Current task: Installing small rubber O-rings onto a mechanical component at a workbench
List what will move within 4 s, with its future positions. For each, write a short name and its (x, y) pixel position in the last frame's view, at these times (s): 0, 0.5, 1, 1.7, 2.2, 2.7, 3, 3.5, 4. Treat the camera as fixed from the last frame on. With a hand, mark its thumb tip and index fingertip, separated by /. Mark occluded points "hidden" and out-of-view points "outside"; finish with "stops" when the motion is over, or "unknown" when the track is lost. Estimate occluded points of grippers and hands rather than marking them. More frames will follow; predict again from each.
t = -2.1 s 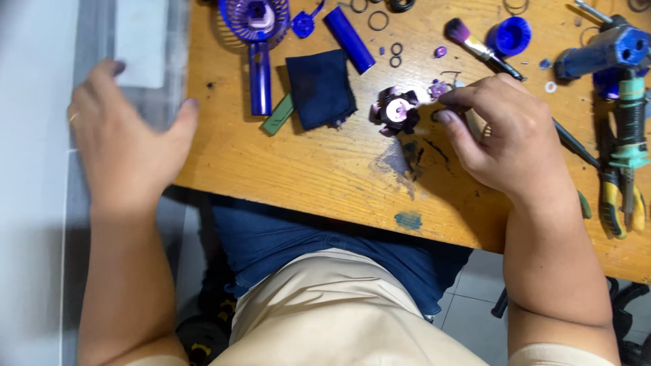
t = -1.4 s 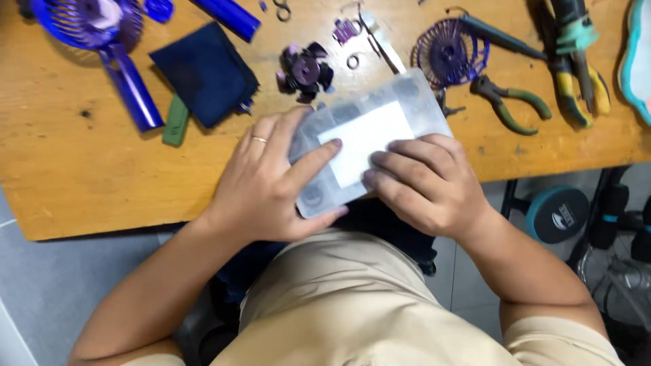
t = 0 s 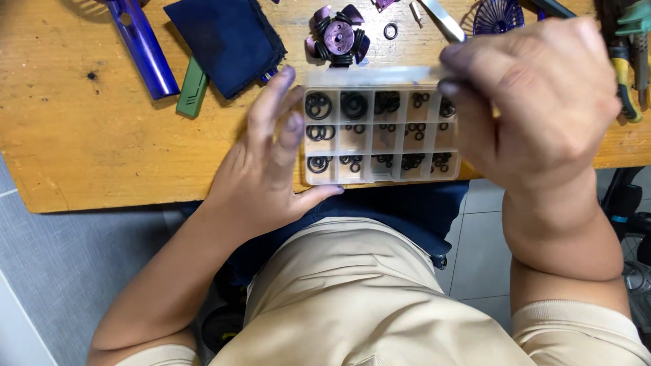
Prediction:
clear plastic O-ring kit box: (380, 130) (428, 119) (451, 104) (468, 92) stops
left hand: (345, 189)/(301, 119) (366, 176)/(371, 129) (382, 148)/(383, 105) (345, 44)/(337, 14) (339, 35)/outside (339, 48)/(344, 5) (342, 46)/outside (348, 44)/outside (338, 44)/outside
right hand: (453, 69)/(450, 55) (573, 13)/(554, 6) outside (532, 143)/(537, 137) (560, 148)/(556, 138) (460, 191)/(456, 186) (442, 183)/(438, 175) (427, 266)/(409, 244) (388, 177)/(383, 169)

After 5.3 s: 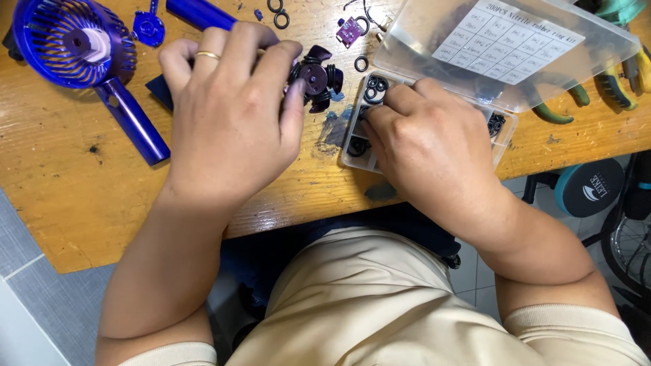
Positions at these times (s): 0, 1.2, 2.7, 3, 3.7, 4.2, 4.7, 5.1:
dark purple fan impeller: (312, 78) (317, 77) (314, 59) (323, 57) (330, 76) (332, 77) (335, 67) (330, 69)
black rubber O-ring: hidden (438, 95) (401, 40) (394, 50) (375, 66) (359, 68) (368, 65) (360, 69)
left hand: (297, 86)/(294, 55) (309, 79)/(300, 43) (322, 78)/(307, 13) (328, 74)/(311, 4) (330, 97)/(335, 1) (323, 89)/outside (330, 93)/outside (321, 75)/outside
right hand: (365, 116)/(396, 134) (452, 83)/(481, 52) (407, 41)/(402, 30) (397, 50)/(415, 6) (379, 63)/(390, 58) (378, 80)/(387, 77) (381, 70)/(393, 65) (383, 69)/(385, 71)

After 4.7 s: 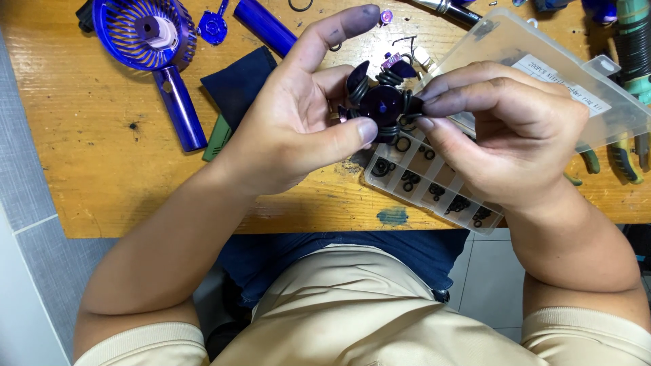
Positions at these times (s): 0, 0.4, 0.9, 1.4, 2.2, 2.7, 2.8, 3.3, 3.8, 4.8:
clear plastic O-ring kit box: (464, 153) (464, 153) (464, 153) (464, 153) (464, 153) (477, 149) (477, 155) (482, 157) (481, 146) (481, 146)
dark purple fan impeller: (382, 105) (376, 105) (377, 124) (377, 118) (308, 34) (292, 31) (293, 34) (315, 40) (332, 57) (360, 81)
black rubber O-ring: (409, 107) (402, 109) (406, 134) (404, 124) hidden hidden hidden hidden hidden hidden
black rubber O-ring: (397, 96) (397, 96) (397, 96) (397, 96) (397, 96) (397, 96) (397, 96) (397, 96) (395, 94) (420, 91)
left hand: (375, 127)/(373, 19) (369, 109)/(373, 34) (374, 128)/(373, 33) (372, 124)/(363, 18) (306, 48)/outside (292, 29)/outside (296, 31)/outside (316, 46)/outside (329, 60)/outside (352, 90)/(348, 23)
right hand: (420, 113)/(432, 111) (423, 114)/(424, 115) (417, 112)/(415, 118) (428, 94)/(432, 93) (427, 94)/(429, 82) (398, 99)/(414, 93) (409, 97)/(425, 87) (418, 98)/(397, 86) (408, 99)/(413, 104) (416, 94)/(432, 88)

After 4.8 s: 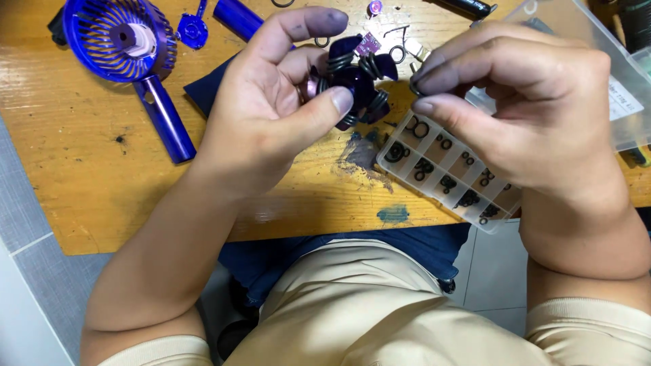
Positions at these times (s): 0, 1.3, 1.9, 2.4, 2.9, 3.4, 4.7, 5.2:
dark purple fan impeller: (352, 84) (367, 88) (362, 83) (358, 90) (363, 103) (361, 120) (367, 93) (369, 95)
black rubber O-ring: (416, 89) (400, 114) (393, 116) (397, 113) (397, 119) (392, 137) (397, 94) (398, 95)
left hand: (344, 95)/(336, 23) (361, 101)/(367, 40) (363, 101)/(360, 52) (363, 105)/(359, 56) (366, 118)/(376, 75) (368, 134)/(378, 99) (371, 113)/(365, 58) (374, 116)/(368, 64)
right hand: (412, 94)/(429, 87) (405, 117)/(416, 113) (401, 119)/(410, 114) (406, 109)/(413, 107) (405, 109)/(410, 113) (400, 128)/(401, 132) (402, 95)/(404, 87) (406, 92)/(411, 92)

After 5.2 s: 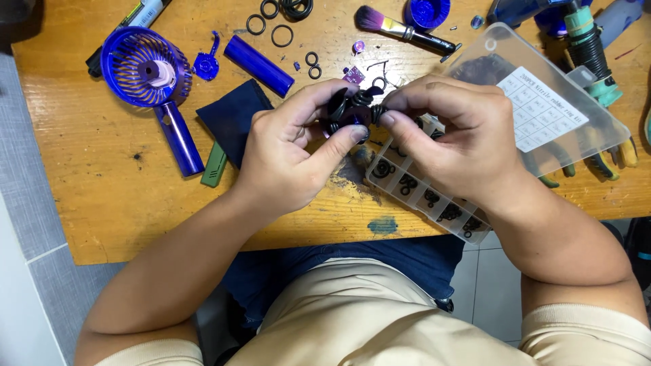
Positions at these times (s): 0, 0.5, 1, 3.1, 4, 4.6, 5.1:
dark purple fan impeller: (354, 114) (350, 105) (347, 106) (326, 81) (229, 41) (265, 48) (260, 44)
left hand: (359, 131)/(352, 88) (354, 124)/(344, 78) (354, 123)/(347, 81) (332, 96)/(321, 65) (237, 49)/(216, 18) (273, 58)/(263, 8) (270, 53)/(258, 9)
right hand: (385, 111)/(390, 111) (391, 106)/(394, 101) (387, 115)/(381, 102) outside (390, 77)/(367, 47) (323, 55)/(331, 59) (312, 62)/(333, 70)

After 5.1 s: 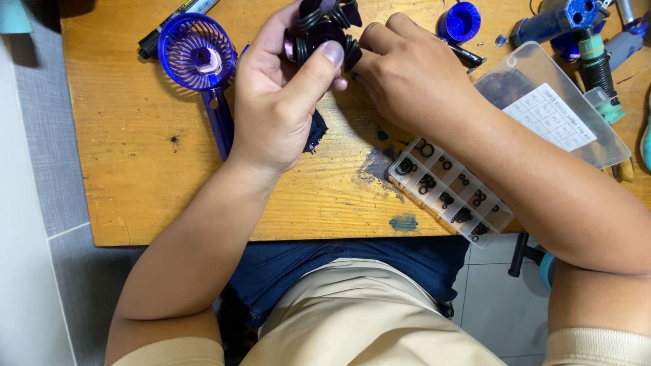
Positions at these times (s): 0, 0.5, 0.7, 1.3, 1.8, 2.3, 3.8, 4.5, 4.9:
dark purple fan impeller: (324, 39) (359, 59) (381, 78) (390, 93) (391, 89) (399, 87) (385, 110) (318, 35) (329, 37)
black rubber O-ring: hidden (468, 55) (442, 85) (426, 100) (424, 94) (428, 87) hidden hidden hidden
left hand: (334, 47)/(326, 7) (362, 72)/(346, 27) (382, 98)/(372, 54) (392, 107)/(376, 55) (394, 109)/(388, 42) (391, 114)/(395, 34) (394, 123)/(402, 77) (323, 37)/(317, 9) (338, 46)/(315, 13)
right hand: (353, 64)/(370, 73) (465, 59)/(486, 55) (440, 98)/(449, 99) (427, 109)/(430, 110) (425, 104)/(433, 102) (431, 103)/(437, 100) (418, 109)/(419, 116) (442, 82)/(443, 67) (376, 49)/(387, 52)

